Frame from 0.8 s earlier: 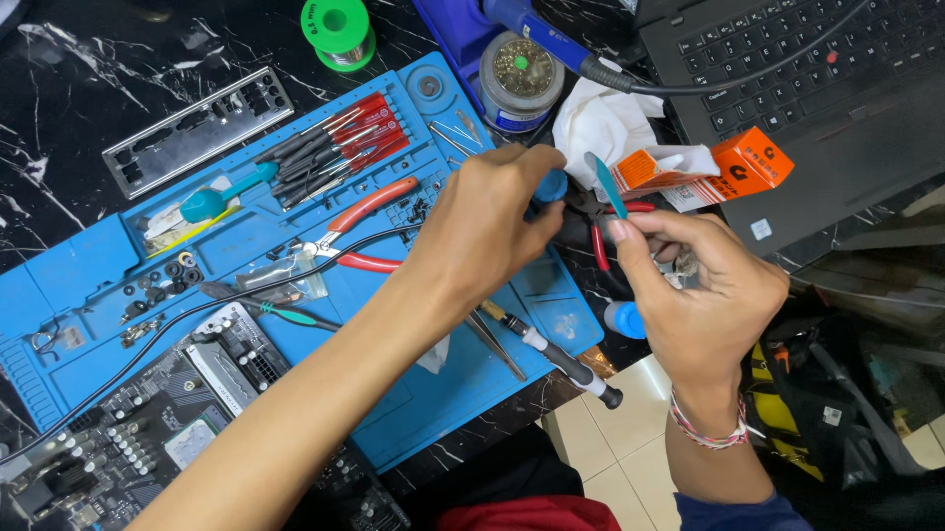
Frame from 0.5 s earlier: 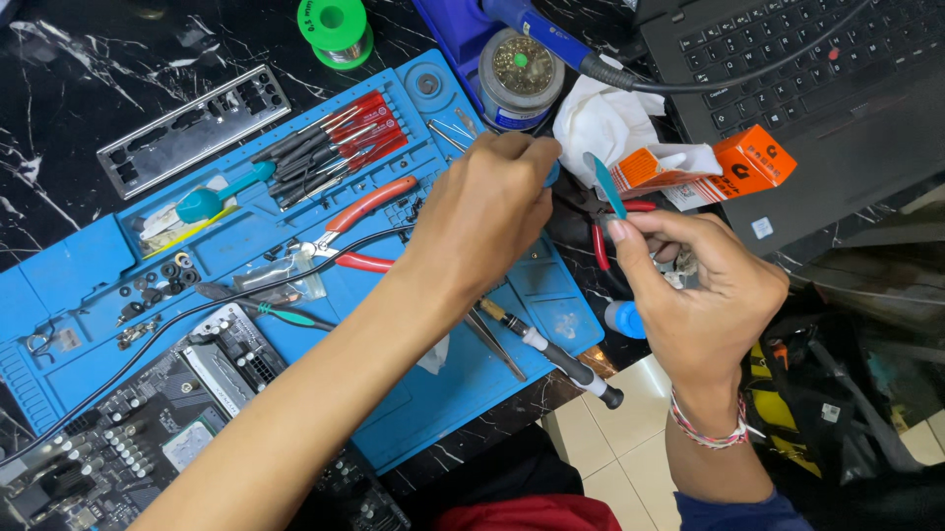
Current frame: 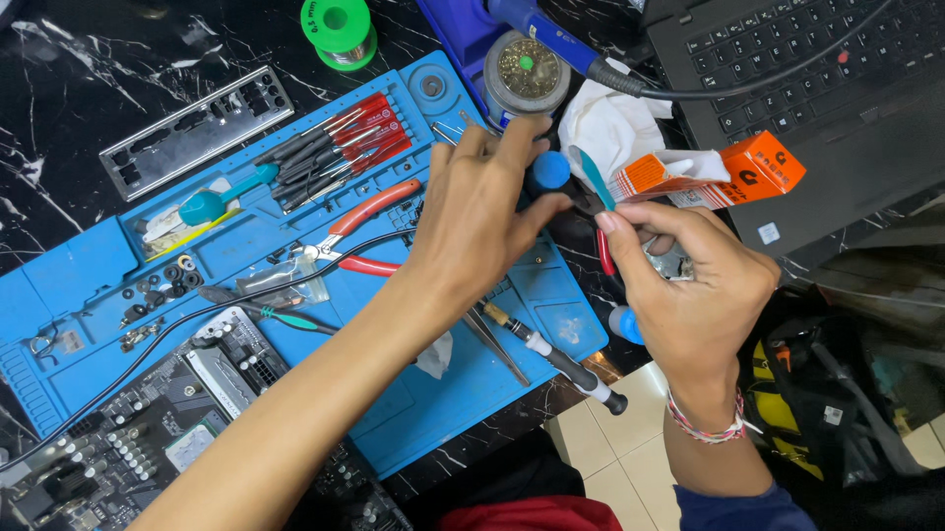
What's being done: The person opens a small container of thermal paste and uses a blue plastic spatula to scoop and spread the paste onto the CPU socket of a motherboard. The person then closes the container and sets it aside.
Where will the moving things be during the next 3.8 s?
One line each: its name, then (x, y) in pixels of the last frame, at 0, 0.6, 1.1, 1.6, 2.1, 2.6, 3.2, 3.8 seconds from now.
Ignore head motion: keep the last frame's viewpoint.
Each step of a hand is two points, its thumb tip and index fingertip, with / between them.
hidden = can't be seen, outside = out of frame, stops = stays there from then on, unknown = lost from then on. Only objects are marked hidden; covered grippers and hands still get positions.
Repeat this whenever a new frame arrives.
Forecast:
teal plastic spatula: (592, 177) (544, 155) (550, 160) (542, 160) (542, 160) (542, 160) (542, 160) hidden
left hand: (569, 208)/(546, 134) (519, 221)/(481, 122) (538, 207)/(510, 243) (361, 454)/(369, 456) outside outside outside outside
right hand: (610, 211)/(620, 210) (562, 186)/(568, 184) (581, 194)/(587, 214) (413, 395)/(410, 403) outside (191, 510)/(271, 486) (189, 518)/(259, 499) (195, 511)/(269, 496)

